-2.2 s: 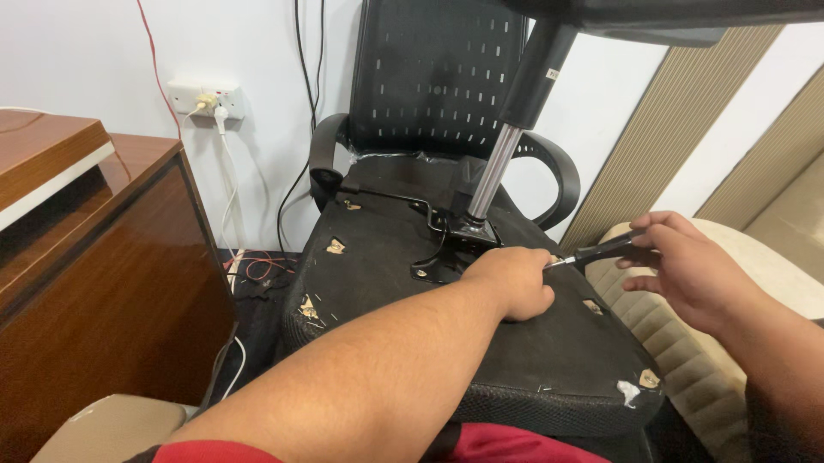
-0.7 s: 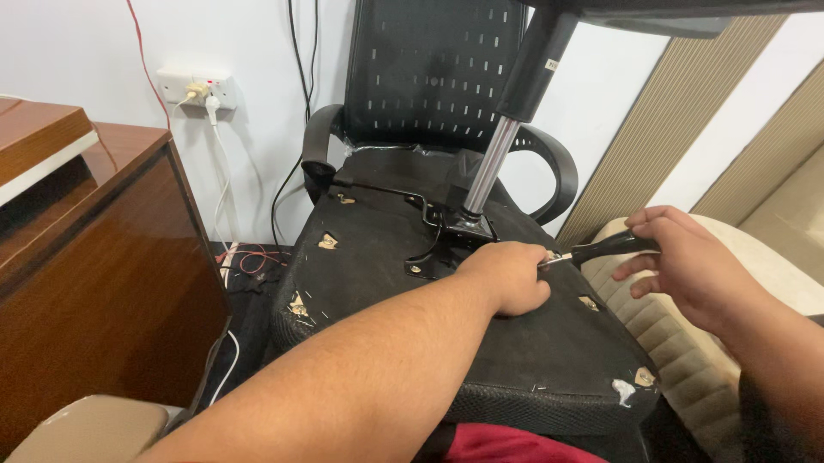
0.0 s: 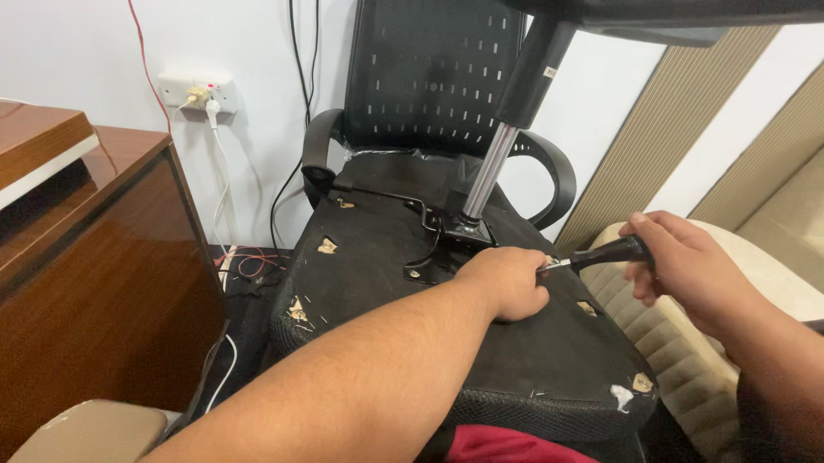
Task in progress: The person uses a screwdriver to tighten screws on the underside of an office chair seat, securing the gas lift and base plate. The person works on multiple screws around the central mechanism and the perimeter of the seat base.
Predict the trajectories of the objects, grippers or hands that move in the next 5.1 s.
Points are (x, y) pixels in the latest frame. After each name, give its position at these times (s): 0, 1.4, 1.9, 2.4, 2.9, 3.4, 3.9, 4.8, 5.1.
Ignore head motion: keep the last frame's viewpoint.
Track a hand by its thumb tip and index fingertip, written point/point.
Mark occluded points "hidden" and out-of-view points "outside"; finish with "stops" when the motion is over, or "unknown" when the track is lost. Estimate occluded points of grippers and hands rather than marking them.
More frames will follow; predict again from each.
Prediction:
right hand: (636, 218)/(617, 234) (633, 233)/(622, 236) (632, 234)/(618, 239) (639, 234)/(625, 230) (629, 228)/(616, 243) (638, 234)/(623, 238) (633, 236)/(618, 247) (631, 231)/(618, 242) (634, 226)/(614, 244)

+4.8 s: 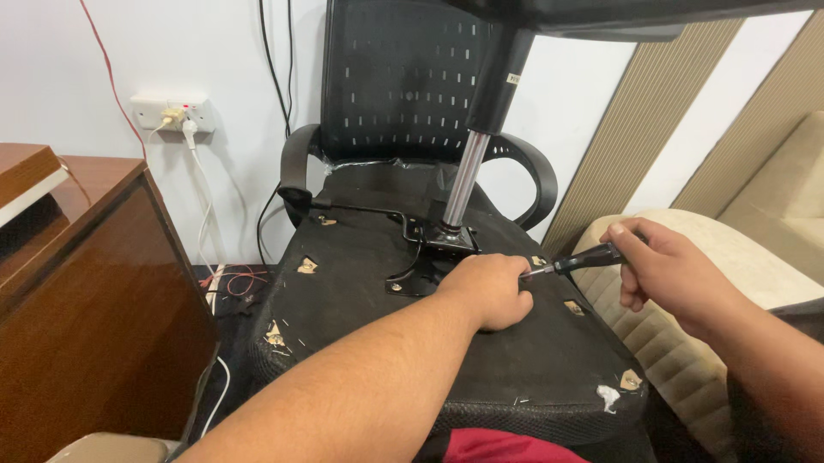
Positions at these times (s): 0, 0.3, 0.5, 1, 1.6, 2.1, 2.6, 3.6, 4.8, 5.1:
right hand: (611, 229)/(600, 239) (614, 224)/(597, 242) (626, 238)/(609, 245) (611, 231)/(595, 245) (615, 237)/(601, 246) (615, 241)/(605, 239) (607, 236)/(593, 243) (604, 232)/(594, 240) (621, 243)/(611, 237) (622, 247)/(610, 234)

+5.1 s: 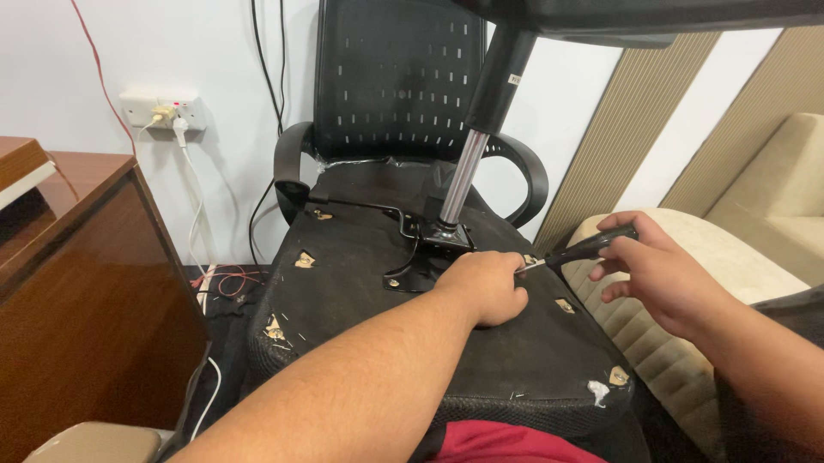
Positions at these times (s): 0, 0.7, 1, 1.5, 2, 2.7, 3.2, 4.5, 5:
right hand: (613, 244)/(602, 231) (612, 242)/(598, 230) (609, 239)/(595, 234) (612, 233)/(595, 243) (608, 238)/(593, 243) (604, 235)/(594, 245) (613, 235)/(603, 232) (610, 242)/(599, 238) (606, 232)/(591, 245)

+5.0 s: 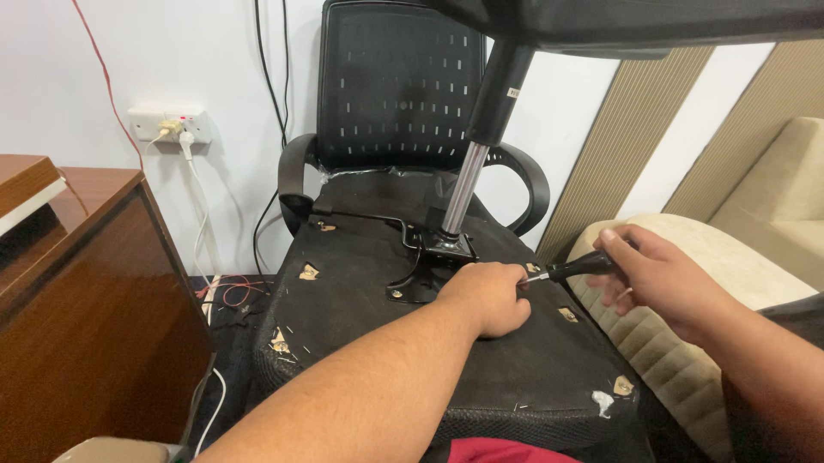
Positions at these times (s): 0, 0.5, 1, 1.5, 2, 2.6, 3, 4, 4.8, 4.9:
right hand: (608, 238)/(593, 250) (607, 258)/(596, 236) (603, 238)/(592, 247) (623, 257)/(608, 245) (609, 233)/(593, 251) (610, 235)/(596, 250) (603, 243)/(593, 246) (604, 241)/(598, 250) (598, 241)/(588, 251) (609, 254)/(594, 240)

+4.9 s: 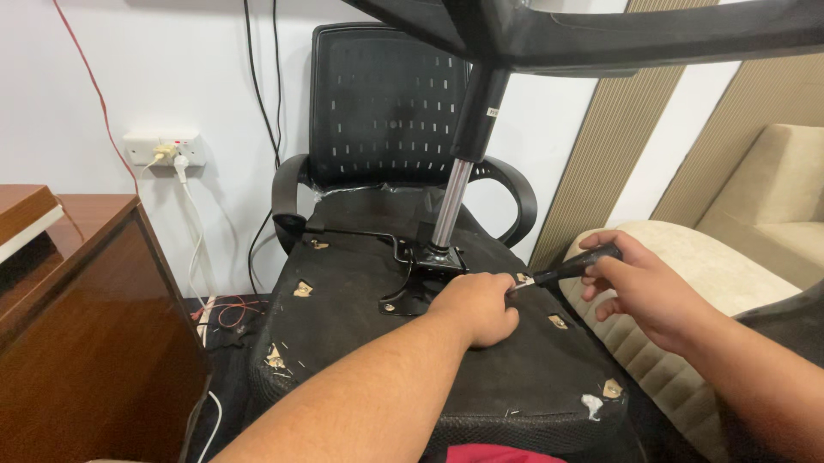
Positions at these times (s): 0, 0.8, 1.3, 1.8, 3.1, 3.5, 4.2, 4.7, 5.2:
right hand: (595, 262)/(581, 249) (585, 246)/(581, 263) (599, 260)/(588, 254) (599, 264)/(592, 253) (600, 264)/(589, 252) (602, 249)/(589, 261) (591, 242)/(576, 254) (602, 251)/(584, 256) (604, 256)/(596, 256)

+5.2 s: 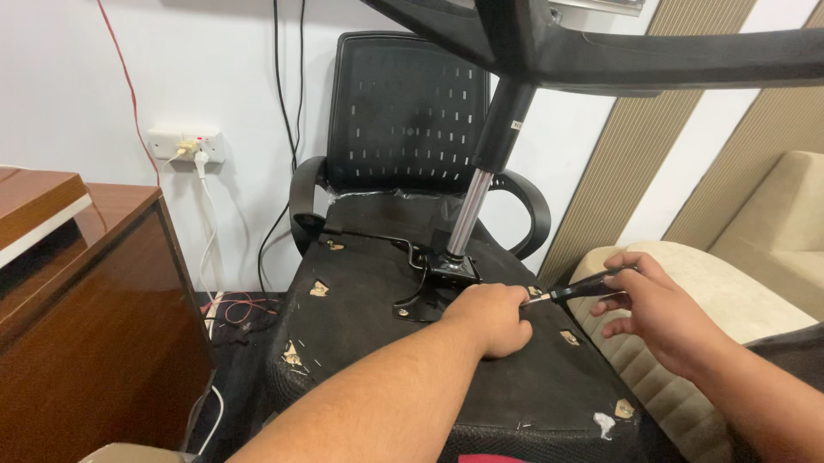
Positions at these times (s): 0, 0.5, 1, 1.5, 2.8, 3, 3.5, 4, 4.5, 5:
right hand: (619, 274)/(610, 273) (603, 264)/(591, 273) (609, 267)/(601, 276) (615, 273)/(601, 276) (603, 260)/(597, 265) (607, 254)/(590, 270) (615, 280)/(599, 265) (600, 266)/(594, 278) (613, 270)/(602, 270) (601, 265)/(592, 275)

